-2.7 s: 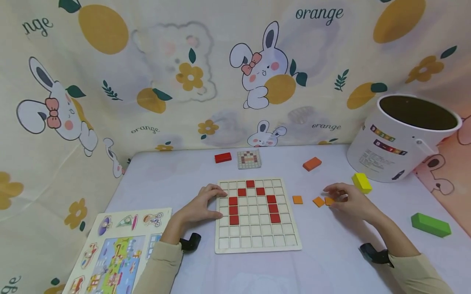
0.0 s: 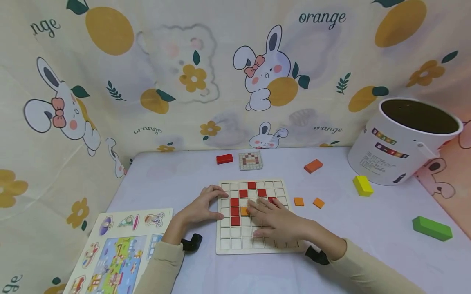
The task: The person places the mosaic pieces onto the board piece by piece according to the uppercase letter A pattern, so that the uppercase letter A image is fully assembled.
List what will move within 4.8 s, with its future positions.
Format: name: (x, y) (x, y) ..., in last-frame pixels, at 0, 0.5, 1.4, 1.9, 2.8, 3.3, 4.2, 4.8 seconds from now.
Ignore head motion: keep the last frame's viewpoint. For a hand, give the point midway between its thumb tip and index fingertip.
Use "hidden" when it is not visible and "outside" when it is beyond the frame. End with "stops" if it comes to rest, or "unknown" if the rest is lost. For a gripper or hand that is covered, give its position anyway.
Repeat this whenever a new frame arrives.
orange square mosaic tile: (319, 203) (308, 200) (291, 195) (256, 210) stops
orange square mosaic tile: (299, 202) (299, 202) (299, 202) (299, 202) (299, 202) (299, 202) (299, 202) (267, 206)
right hand: (255, 219) (314, 199) (294, 194) (261, 205) (261, 226) (262, 221) (299, 200) (272, 203)

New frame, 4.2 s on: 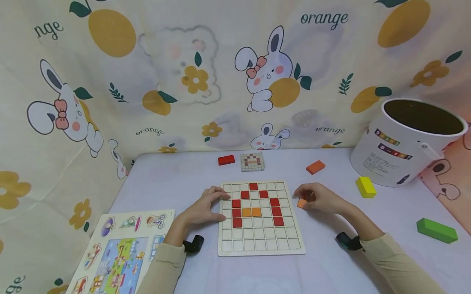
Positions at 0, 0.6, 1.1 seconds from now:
orange square mosaic tile: (302, 203) (269, 207) (267, 211)
right hand: (302, 201) (274, 205) (269, 208)

